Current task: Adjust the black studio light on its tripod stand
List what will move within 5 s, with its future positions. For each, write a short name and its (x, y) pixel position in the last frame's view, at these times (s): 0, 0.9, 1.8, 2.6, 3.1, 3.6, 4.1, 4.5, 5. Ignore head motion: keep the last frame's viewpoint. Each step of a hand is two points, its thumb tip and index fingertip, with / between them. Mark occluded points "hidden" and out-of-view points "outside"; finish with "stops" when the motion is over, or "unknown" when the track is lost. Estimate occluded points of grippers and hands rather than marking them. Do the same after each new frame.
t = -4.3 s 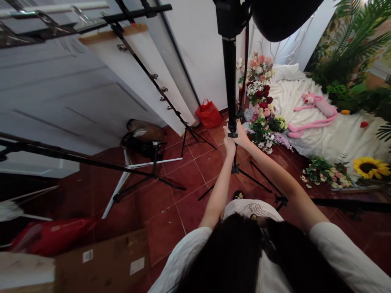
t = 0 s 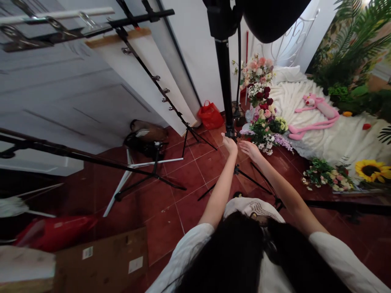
black studio light with dome reflector on tripod stand: (229, 120) (238, 144) stops
black studio light with red stripe on tripod stand: (356, 208) (356, 208) outside outside outside outside (383, 204) (386, 203) (382, 203)
left hand: (222, 133)/(232, 132) (325, 179)/(324, 178) (379, 206)/(370, 212) (378, 208)/(364, 212) (378, 208)/(366, 210) (378, 208)/(367, 209) (364, 220)/(364, 203) (360, 216)/(362, 205) (369, 218)/(364, 208)
right hand: (244, 141)/(242, 143) (329, 196)/(320, 194) (354, 218)/(348, 225) (342, 215)/(350, 231) (385, 214)/outside outside (357, 194)/(378, 197) (355, 196)/(371, 200) (356, 221)/(365, 224)

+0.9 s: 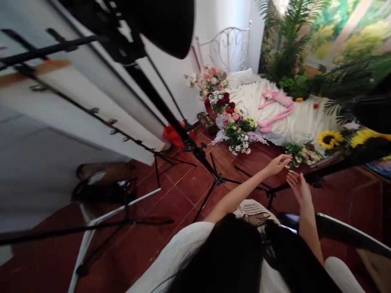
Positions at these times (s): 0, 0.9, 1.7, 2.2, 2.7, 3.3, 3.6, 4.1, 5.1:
black studio light with red stripe on tripod stand: (348, 164) (352, 155) (350, 156) (348, 156) (359, 150) (335, 163) stops
left hand: (291, 160)/(291, 159) (332, 166)/(329, 174) (332, 168)/(326, 176) (332, 168)/(327, 173) (332, 169)/(328, 172) (328, 182)/(325, 168) (325, 180)/(325, 170) (330, 178)/(326, 172) (328, 178)/(325, 175)
right hand: (299, 172)/(293, 173) (321, 183)/(318, 191) (312, 185)/(321, 195) (335, 172)/(357, 171) (337, 151)/(345, 147) (316, 163)/(330, 159) (315, 165)/(326, 164) (322, 185)/(328, 185) (319, 181)/(314, 194)

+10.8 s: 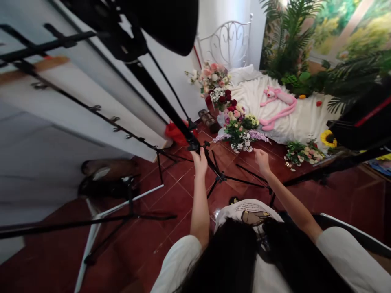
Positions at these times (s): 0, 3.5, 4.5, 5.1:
black studio light with dome reflector on tripod stand: (188, 134) (186, 126) (176, 116) (180, 117)
right hand: (254, 145)/(259, 156) (178, 148)/(183, 141) (183, 143)/(182, 125) (202, 149)/(199, 144)

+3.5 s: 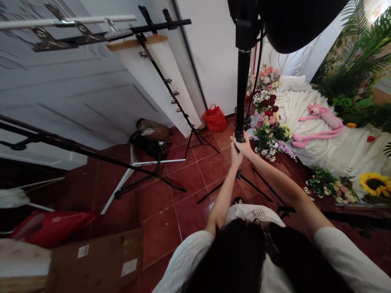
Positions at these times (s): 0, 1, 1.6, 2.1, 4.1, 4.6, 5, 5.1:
black studio light with dome reflector on tripod stand: (240, 120) (240, 108) (239, 110) (240, 110) (240, 111) (240, 113) (253, 153) (253, 153)
right hand: (225, 137)/(229, 132) (235, 135)/(239, 118) (242, 145)/(239, 139) (245, 139)/(242, 139) (246, 134)/(241, 143) (268, 158)/(263, 156) (311, 193)/(311, 190) (328, 210)/(330, 207)

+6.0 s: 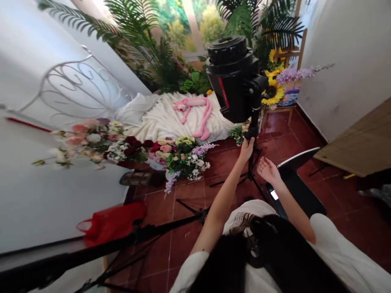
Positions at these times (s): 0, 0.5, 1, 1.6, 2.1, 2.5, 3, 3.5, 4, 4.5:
black studio light with red stripe on tripod stand: (254, 125) (255, 125) (256, 126) (257, 129) (257, 125) (257, 116) (260, 103) (258, 111) (257, 114) (257, 114)
left hand: (254, 135)/(255, 134) (255, 135)/(255, 139) (254, 136)/(255, 140) (259, 139)/(256, 134) (257, 141)/(253, 134) (256, 136)/(254, 134) (255, 124)/(256, 140) stops
right hand: (264, 159)/(263, 158) (258, 146)/(261, 157) (256, 153)/(264, 156) (242, 140)/(252, 126) (244, 139)/(249, 128) (242, 125)/(248, 122) (244, 105)/(246, 104) (255, 154)/(259, 151) (253, 149)/(263, 155) (259, 145)/(262, 158)

